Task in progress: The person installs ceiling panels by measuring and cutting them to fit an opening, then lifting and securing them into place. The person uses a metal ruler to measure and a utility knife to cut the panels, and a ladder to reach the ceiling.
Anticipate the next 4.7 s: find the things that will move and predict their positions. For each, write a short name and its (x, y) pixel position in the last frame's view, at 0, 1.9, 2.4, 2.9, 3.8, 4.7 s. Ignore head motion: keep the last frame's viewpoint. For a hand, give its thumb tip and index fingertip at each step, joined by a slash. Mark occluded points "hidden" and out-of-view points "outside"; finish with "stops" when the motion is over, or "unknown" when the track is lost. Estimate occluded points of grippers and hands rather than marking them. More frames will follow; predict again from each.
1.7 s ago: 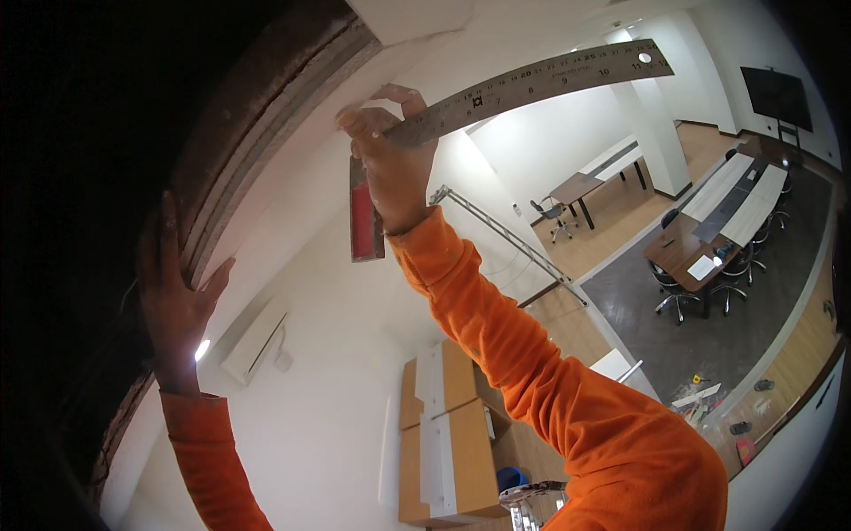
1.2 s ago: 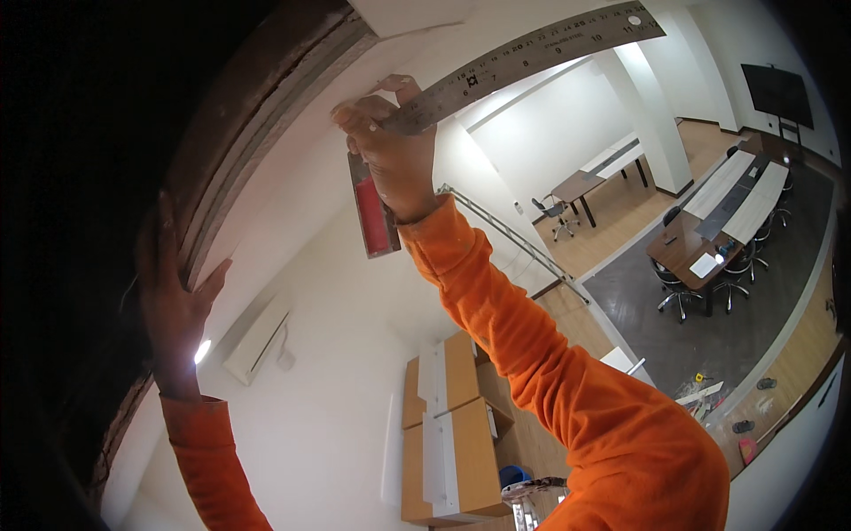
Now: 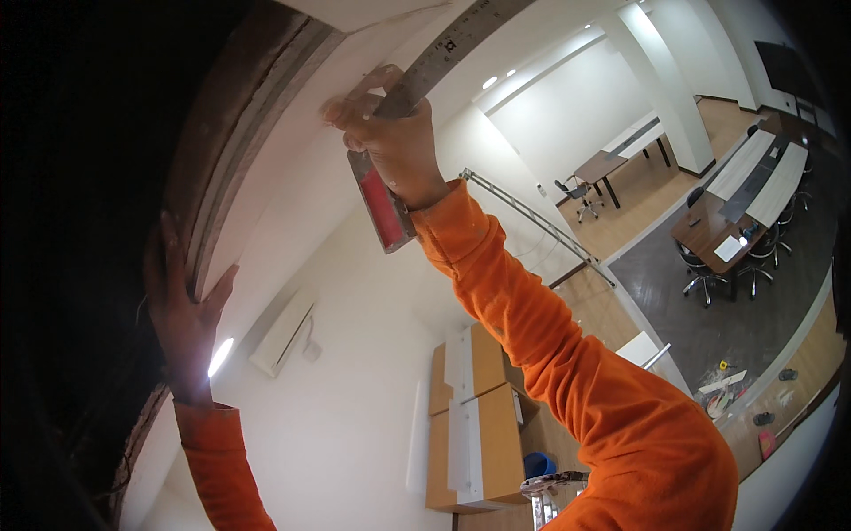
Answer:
metal try square with red handle: (444, 53) (656, 370) (704, 499) (82, 101) (250, 57) (257, 63)
right hand: (316, 114)/(357, 101) (612, 398)/(581, 408) (622, 453)/(628, 426) unknown

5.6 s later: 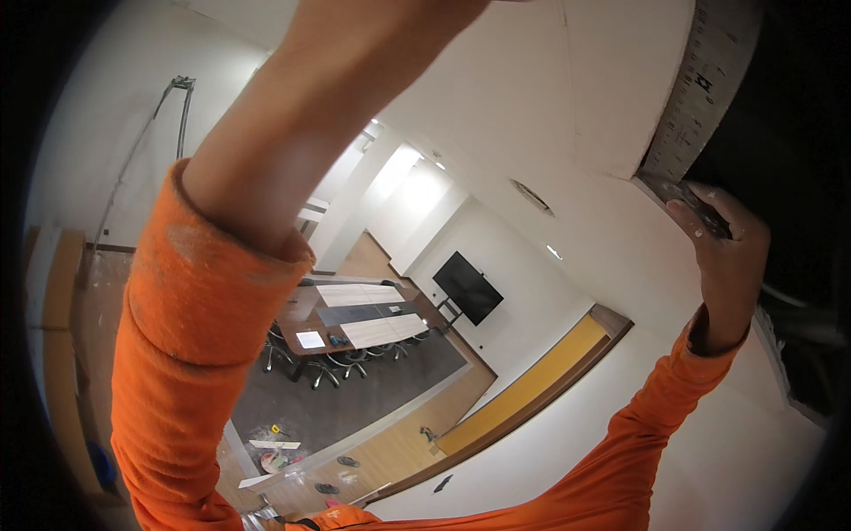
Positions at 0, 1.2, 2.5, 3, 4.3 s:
metal try square with red handle: (699, 90) (683, 135) (694, 117) (638, 113) (636, 111)
right hand: (677, 207)/(688, 189) (673, 218)/(686, 201) (677, 218)/(686, 197) (662, 220)/(680, 196) (667, 211)/(683, 187)

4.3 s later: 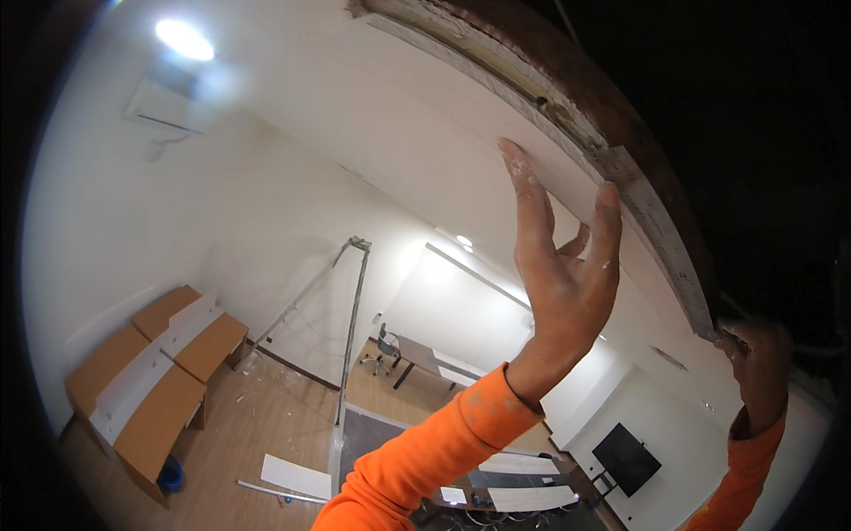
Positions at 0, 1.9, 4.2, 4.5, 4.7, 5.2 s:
metal try square with red handle: (686, 279) (682, 270) (735, 239) (726, 250) (691, 283) (682, 284)
left hand: (622, 192)/(506, 139) (605, 207)/(501, 173) unknown

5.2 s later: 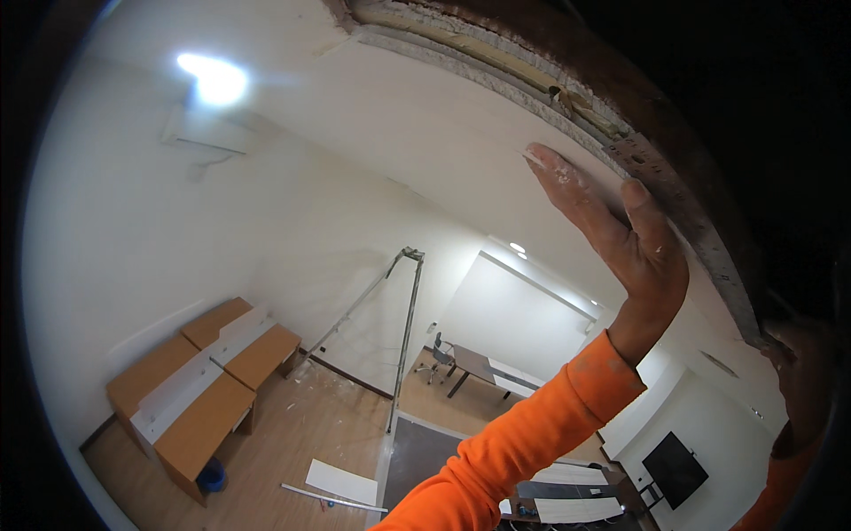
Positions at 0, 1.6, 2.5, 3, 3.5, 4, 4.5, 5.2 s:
metal try square with red handle: (730, 284) (768, 276) (761, 298) (749, 292) (735, 271) (760, 261) (785, 270) (794, 268)
left hand: (630, 186)/(538, 153) (562, 188)/(567, 175) (541, 184)/(539, 168) (532, 197)/(526, 179) (555, 189)/(554, 165) (604, 214)/(601, 171) (628, 221)/(611, 173) (613, 229)/(584, 178)

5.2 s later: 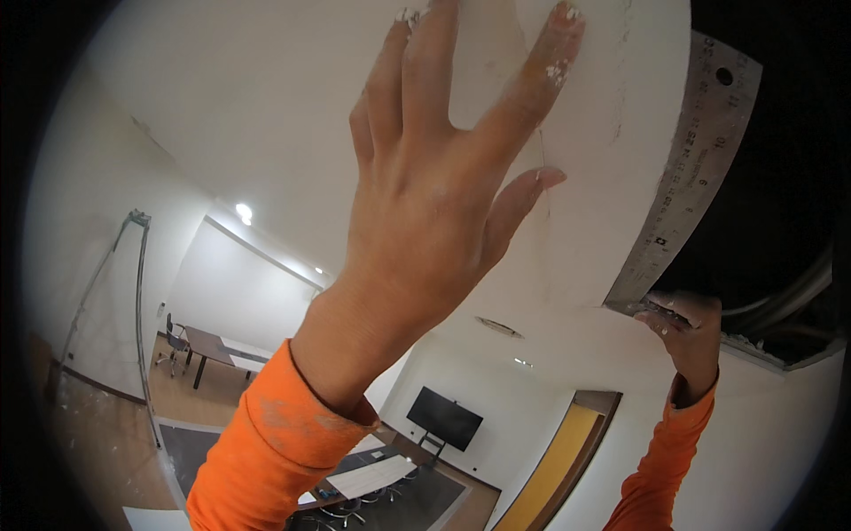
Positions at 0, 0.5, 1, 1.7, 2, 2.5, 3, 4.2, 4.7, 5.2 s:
metal try square with red handle: (658, 246) (683, 233) (680, 223) (619, 239) (613, 243) (687, 227) (681, 402) (513, 439) (495, 439) (490, 424)
left hand: (517, 156)/(530, 60) (462, 199)/(482, 124) (469, 159)/(503, 70) (434, 118)/(510, 50) (461, 11)/outside (444, 54)/(600, 18) outside (451, 5)/outside outside outside
right hand: (639, 317)/(651, 304) (642, 316)/(654, 296) (643, 317)/(649, 297) (638, 317)/(647, 294) (635, 317)/(645, 294) (649, 299)/(658, 281) (597, 384)/(608, 346) (521, 310)/(545, 319) (516, 285)/(540, 313) (521, 281)/(525, 300)

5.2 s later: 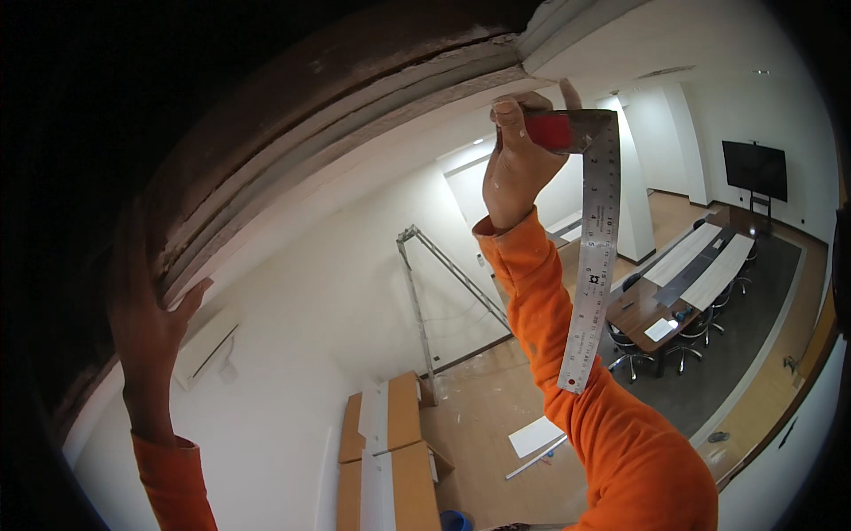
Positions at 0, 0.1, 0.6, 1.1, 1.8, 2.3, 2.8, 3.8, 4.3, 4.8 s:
metal try square with red handle: (596, 268) (598, 265) (597, 261) (604, 260) (608, 258) (581, 265) (527, 276) (492, 281) (508, 292) (446, 330)
left hand: (187, 279)/(146, 209) (187, 281)/(143, 212) (185, 279)/(143, 214) (191, 280)/(149, 210) (194, 286)/(157, 216) (184, 276)/(131, 204) (169, 288)/(115, 213) (197, 288)/(178, 253) (148, 288)/(135, 258) (148, 299)/(135, 277)
right hand: (488, 99)/(554, 80) (495, 100)/(561, 83) (495, 95)/(549, 79) (509, 92)/(563, 76) (518, 95)/(545, 77) (482, 89)/(541, 73) (451, 92)/(455, 85) (424, 111)/(501, 60) (423, 120)/(502, 66) (345, 184)/(428, 101)

